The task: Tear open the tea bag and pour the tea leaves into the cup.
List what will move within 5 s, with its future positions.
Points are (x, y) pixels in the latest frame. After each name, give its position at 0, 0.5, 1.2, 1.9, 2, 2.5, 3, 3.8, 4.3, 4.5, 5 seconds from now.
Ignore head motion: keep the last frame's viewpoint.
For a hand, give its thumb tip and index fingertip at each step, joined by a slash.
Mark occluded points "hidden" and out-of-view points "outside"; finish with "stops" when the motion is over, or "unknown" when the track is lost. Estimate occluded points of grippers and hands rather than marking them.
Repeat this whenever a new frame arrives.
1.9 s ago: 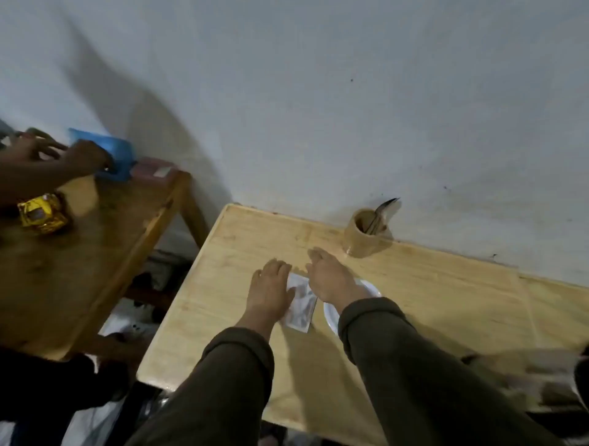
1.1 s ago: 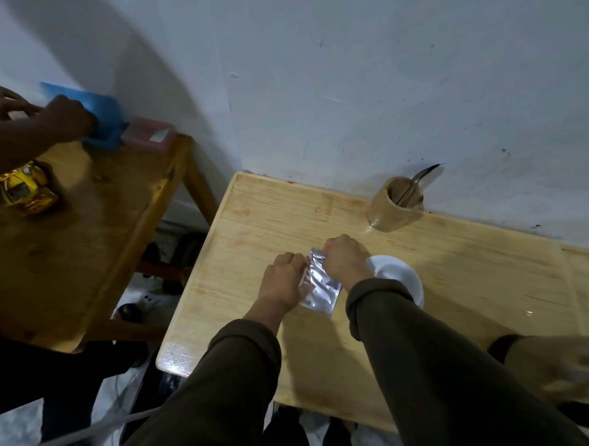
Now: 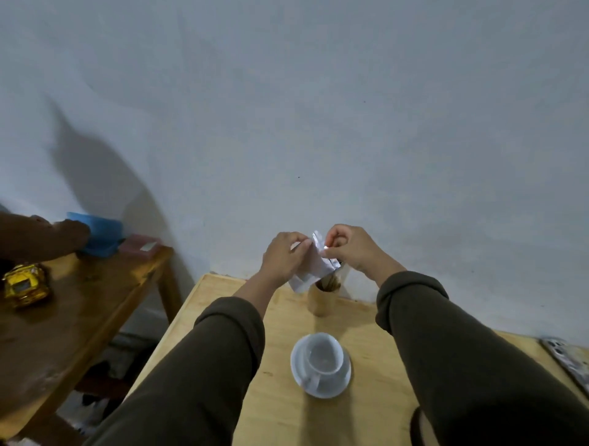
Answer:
silver foil tea sachet: (314, 263) (325, 275) (321, 284) (315, 311) (315, 321) (322, 360) (332, 334) (325, 337) stops
left hand: (307, 240)/(309, 240) (323, 246)/(329, 253) (315, 254)/(325, 259) (305, 285)/(312, 296) (307, 297)/(310, 309) (310, 339)/(303, 345) (305, 310)/(311, 327) (308, 310)/(314, 326) (316, 310)/(319, 328) stops
right hand: (323, 257)/(329, 248) (330, 247)/(330, 245) (327, 258)/(327, 258) (339, 302)/(343, 302) (338, 311)/(342, 310) (340, 360)/(326, 347) (339, 346)/(346, 350) (331, 342)/(344, 348) (337, 342)/(340, 351) (336, 342)/(343, 347) (337, 344)/(341, 352)

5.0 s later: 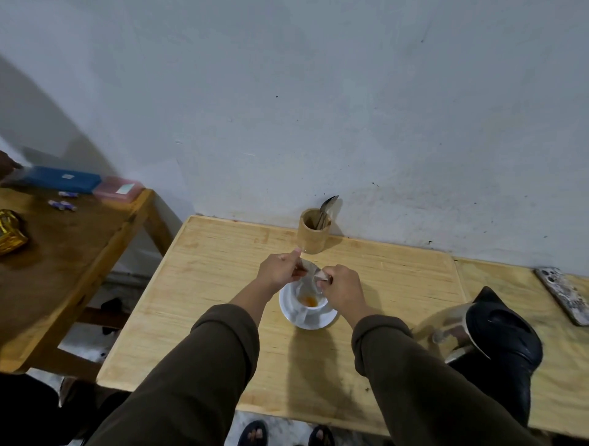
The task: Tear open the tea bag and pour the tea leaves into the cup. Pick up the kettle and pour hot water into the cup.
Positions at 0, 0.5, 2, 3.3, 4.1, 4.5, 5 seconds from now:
silver foil tea sachet: (310, 278) (312, 284) (258, 298) (256, 303) stops
steel electric kettle with black handle: (483, 348) (483, 348) (483, 348) (450, 346) (437, 328) (393, 318) (390, 319)
left hand: (300, 247)/(306, 267) (296, 261)/(300, 277) (245, 312)/(246, 319) (322, 344)/(296, 315) (306, 317)/(299, 324) (305, 310)/(295, 322) (301, 313)/(293, 319)
right hand: (324, 282)/(326, 290) (327, 290)/(330, 292) (259, 308)/(267, 300) (488, 394)/(511, 363) (490, 376)/(494, 368) (439, 333)/(447, 331) (409, 309)/(421, 305)

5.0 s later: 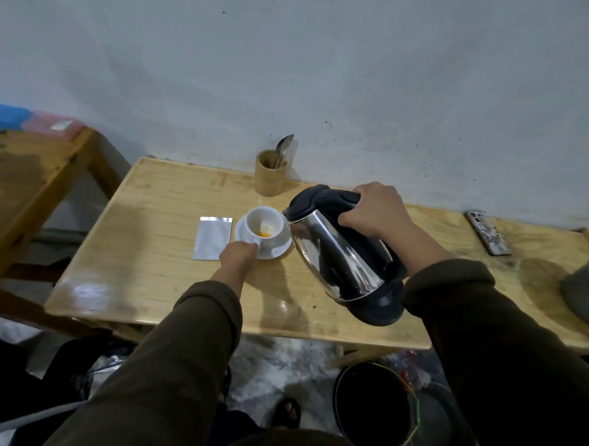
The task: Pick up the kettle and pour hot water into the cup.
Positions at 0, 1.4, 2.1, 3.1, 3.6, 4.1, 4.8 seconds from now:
steel electric kettle with black handle: (336, 245) (341, 245) (339, 244) (342, 246) (373, 247) (395, 263) (389, 268)
left hand: (255, 242)/(248, 250) (255, 241)/(245, 250) (253, 242)/(245, 251) (253, 241)/(248, 252) (261, 247)/(254, 247) (269, 255)/(254, 249) (272, 250)/(255, 247)
right hand: (345, 219)/(355, 215) (338, 211)/(343, 205) (335, 207)/(340, 199) (348, 216)/(356, 211) (406, 253)/(409, 251) (429, 280)/(436, 277) (412, 292)/(420, 293)

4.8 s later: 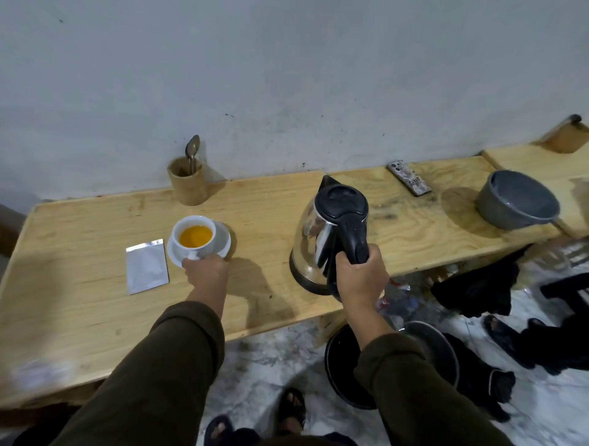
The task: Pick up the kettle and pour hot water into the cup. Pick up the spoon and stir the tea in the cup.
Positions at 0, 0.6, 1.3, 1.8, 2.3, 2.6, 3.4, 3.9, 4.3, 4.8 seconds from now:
steel electric kettle with black handle: (329, 236) (336, 215) stops
metal spoon: (191, 155) (191, 155) (189, 157) (191, 160) (191, 159) (192, 156) (187, 118) (203, 218) (216, 242) (204, 222)
left hand: (209, 257)/(192, 260) (192, 249)/(188, 262) (190, 251)/(188, 263) (190, 251)/(190, 263) (190, 252)/(192, 262) (191, 252)/(191, 261) (190, 251)/(189, 259) (187, 249)/(187, 262) (193, 251)/(185, 260) (193, 253)/(185, 257)
right hand: (344, 252)/(352, 250) (251, 213)/(267, 186) (186, 163)/(190, 167) (195, 158)/(194, 160) (190, 154)/(190, 156) (194, 150)/(195, 152) (181, 114)/(179, 113) (198, 217)/(197, 212) (205, 240)/(211, 238) (198, 210)/(202, 209)

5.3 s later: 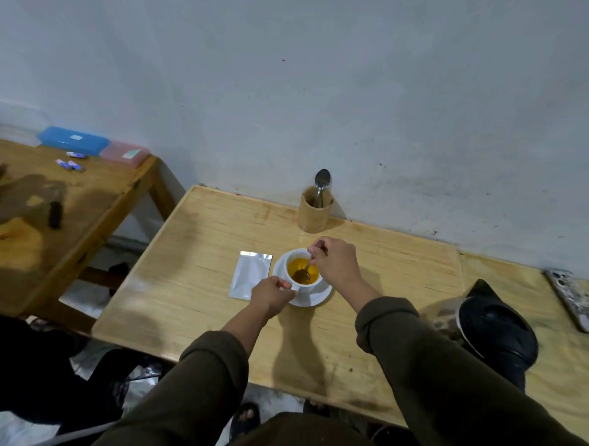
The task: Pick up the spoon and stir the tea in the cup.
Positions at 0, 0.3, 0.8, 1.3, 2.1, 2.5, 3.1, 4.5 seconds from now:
right hand: (309, 246)/(308, 253) (322, 246)/(315, 249) (321, 241)/(316, 244) (320, 241)/(314, 245) (311, 247)/(306, 252) (311, 245)/(304, 248) (311, 245)/(305, 251) (314, 249)/(308, 248)

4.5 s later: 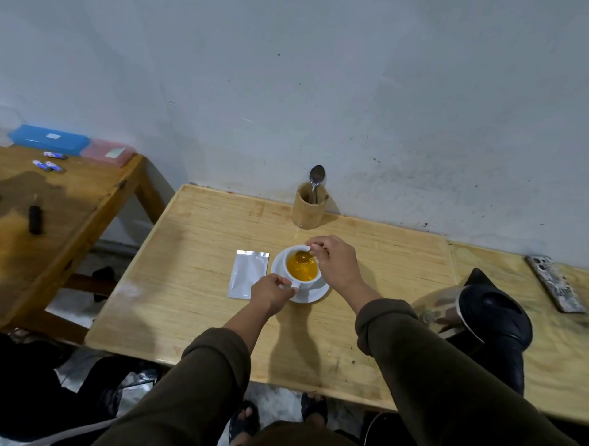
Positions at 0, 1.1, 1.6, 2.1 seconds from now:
metal spoon: (310, 251) (330, 309) (348, 299) (350, 298)
right hand: (314, 245)/(307, 244) (335, 343)/(338, 335) (343, 323)/(346, 320) (345, 318)/(355, 322)

